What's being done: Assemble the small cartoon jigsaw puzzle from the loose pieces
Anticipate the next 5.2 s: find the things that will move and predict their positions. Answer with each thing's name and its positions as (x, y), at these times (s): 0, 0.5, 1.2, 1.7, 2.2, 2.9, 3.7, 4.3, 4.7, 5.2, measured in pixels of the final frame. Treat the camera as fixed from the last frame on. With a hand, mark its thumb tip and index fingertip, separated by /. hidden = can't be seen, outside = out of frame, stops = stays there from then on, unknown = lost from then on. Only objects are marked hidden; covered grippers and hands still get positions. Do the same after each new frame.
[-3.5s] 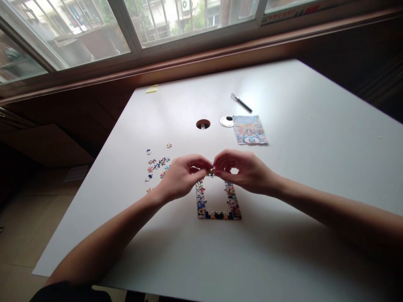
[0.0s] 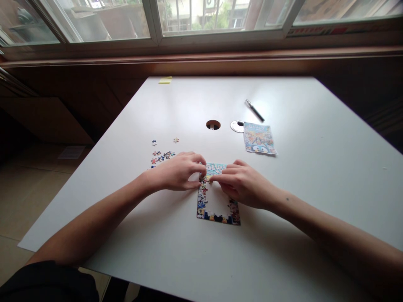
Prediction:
left hand: (202, 183)/(205, 181) (202, 183)/(205, 181) (201, 183)/(204, 180) (201, 183)/(206, 180) (205, 182)/(208, 182) (147, 143)/(154, 139) (154, 148)/(153, 141) (158, 148)/(159, 141) (159, 148)/(160, 143) (157, 148)/(160, 145)
right hand: (223, 183)/(212, 185) (225, 183)/(213, 185) (228, 169)/(220, 170) (228, 171)/(221, 171) (227, 171)/(222, 171) (229, 167)/(227, 161) stops

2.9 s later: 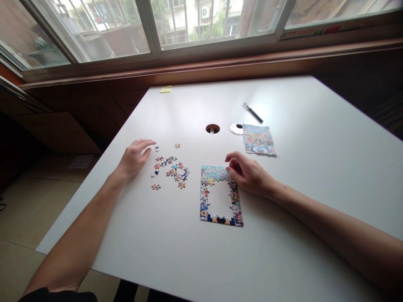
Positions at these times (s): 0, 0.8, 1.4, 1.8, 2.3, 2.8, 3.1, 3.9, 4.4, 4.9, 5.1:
left hand: (150, 150)/(156, 146) (156, 155)/(155, 148) (160, 154)/(161, 148) (161, 155)/(162, 150) (159, 154)/(162, 152) (158, 154)/(162, 150) (157, 154)/(161, 149) (162, 156)/(164, 153) (172, 159)/(173, 158) (181, 168)/(181, 165) (181, 168)/(182, 166)

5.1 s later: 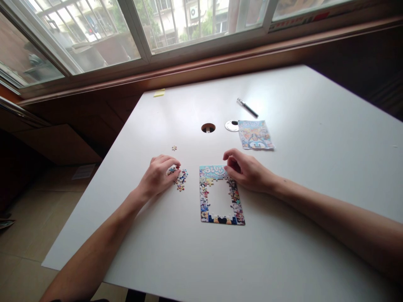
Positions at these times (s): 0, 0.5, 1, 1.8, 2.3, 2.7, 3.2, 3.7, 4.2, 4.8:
red-orange puzzle piece: (176, 170) (194, 177) (217, 176) (216, 182) stops
left hand: (179, 170)/(180, 168) (195, 174)/(195, 171) (218, 174)/(212, 172) (208, 183)/(216, 184) (209, 185)/(217, 185) (208, 185)/(217, 186) (205, 184)/(213, 185) (211, 185)/(218, 185) (210, 185)/(216, 184) (211, 186)/(219, 175)
right hand: (228, 168)/(225, 162) (227, 168)/(224, 165) (223, 176)/(224, 177) (223, 182)/(225, 183) (224, 182)/(225, 183) (226, 181)/(223, 182) (225, 181)/(222, 184) (224, 182)/(223, 185) (223, 183)/(221, 185) (225, 180)/(220, 174)

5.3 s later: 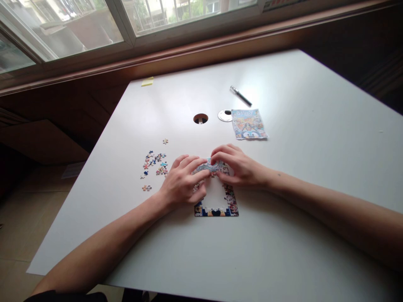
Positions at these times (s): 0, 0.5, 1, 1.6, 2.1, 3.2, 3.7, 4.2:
left hand: (203, 183)/(210, 174) (204, 183)/(210, 179) (193, 168)/(194, 170) (159, 168)/(165, 165) (157, 172)/(166, 172) (154, 168)/(158, 170) (152, 166)/(156, 167) (143, 168)/(153, 166)
right hand: (219, 172)/(214, 166) (216, 171)/(213, 163) (219, 160)/(217, 159) (235, 170)/(230, 158) (234, 177)/(226, 165) (236, 178)/(226, 164) stops

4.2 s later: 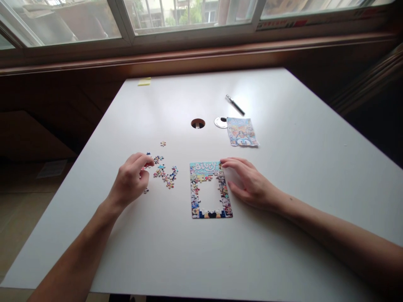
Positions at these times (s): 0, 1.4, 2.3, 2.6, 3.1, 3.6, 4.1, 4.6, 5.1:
left hand: (141, 170)/(152, 168) (143, 169)/(153, 168) (144, 177)/(148, 177) (137, 177)/(136, 177) (143, 186)/(142, 175) (148, 189)/(156, 187) (151, 183)/(158, 181) (136, 165)/(141, 159) (134, 164)/(143, 157)

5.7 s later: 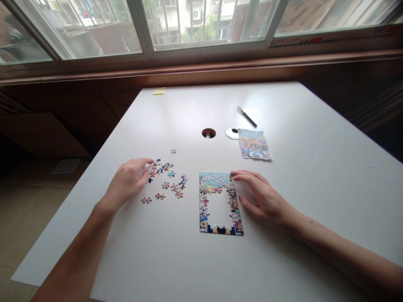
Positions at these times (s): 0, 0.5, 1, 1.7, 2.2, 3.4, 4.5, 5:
partly assembled cartoon jigsaw puzzle: (220, 202) (220, 202) (220, 202) (220, 202) (220, 202) (219, 222) (220, 229) (220, 229)
pile of loose puzzle pieces: (166, 179) (166, 179) (166, 179) (166, 179) (166, 179) (190, 168) (190, 173) (190, 173)
left hand: (149, 170)/(154, 163) (149, 171)/(153, 170) (145, 170)/(151, 170) (141, 171)/(149, 172) (147, 169)/(152, 171) (200, 178)/(202, 159) (178, 181)/(185, 164) (175, 180)/(178, 179)
right hand: (242, 196)/(233, 179) (241, 196)/(232, 180) (241, 196)/(232, 180) (241, 196)/(233, 180) (241, 196)/(233, 180) (235, 227)/(224, 205) (247, 199)/(249, 198) (256, 188)/(264, 198)

